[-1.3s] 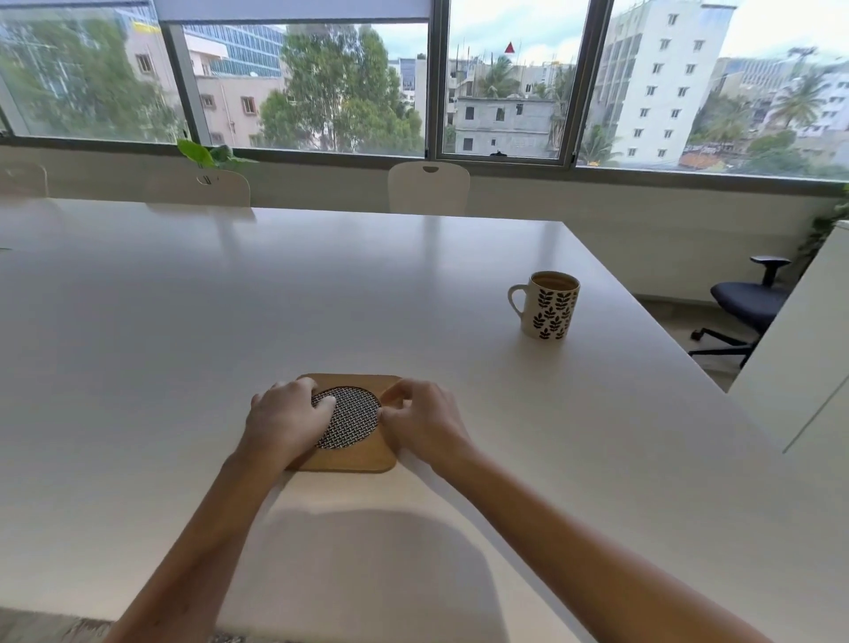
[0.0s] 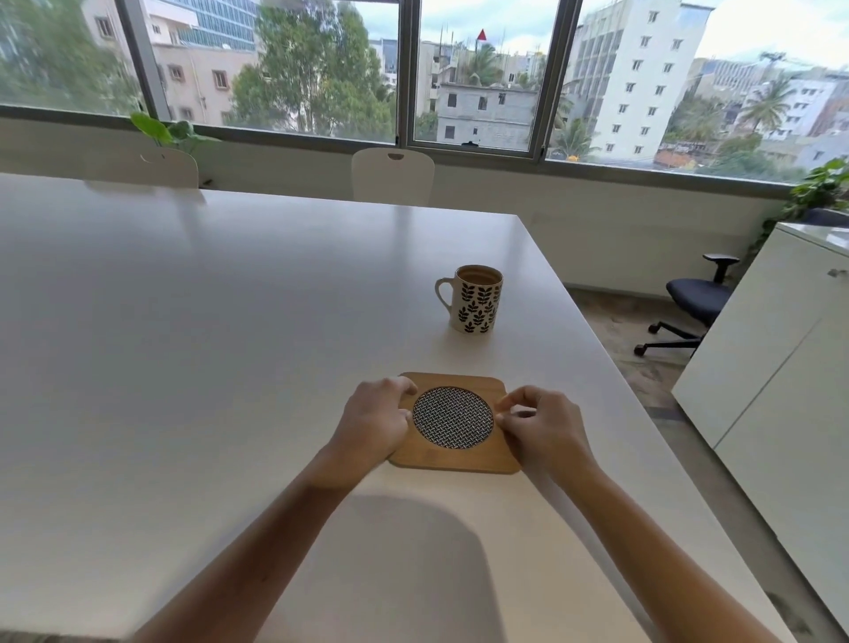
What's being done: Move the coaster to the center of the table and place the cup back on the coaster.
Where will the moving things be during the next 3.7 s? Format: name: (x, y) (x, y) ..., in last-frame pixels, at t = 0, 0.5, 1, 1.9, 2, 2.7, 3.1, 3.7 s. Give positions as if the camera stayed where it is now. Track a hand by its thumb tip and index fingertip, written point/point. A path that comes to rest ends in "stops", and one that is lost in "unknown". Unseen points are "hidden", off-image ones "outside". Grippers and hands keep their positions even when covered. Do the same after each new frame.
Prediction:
cream mug with black leaf pattern: (475, 300) (475, 300) (475, 300) (473, 295) (474, 295) (461, 346) (459, 382) (458, 386)
left hand: (408, 406)/(416, 380) (399, 326)/(395, 299) (447, 279)/(440, 265) (448, 270)/(446, 286) (447, 269)/(445, 284) (423, 316)/(422, 331) (419, 350)/(418, 365) (418, 350)/(423, 369)
right hand: (496, 417)/(497, 410) (495, 343)/(520, 311) (471, 300)/(510, 259) (461, 312)/(478, 278) (460, 315)/(480, 277) (441, 376)/(470, 319) (438, 410)/(468, 349) (446, 431)/(469, 360)

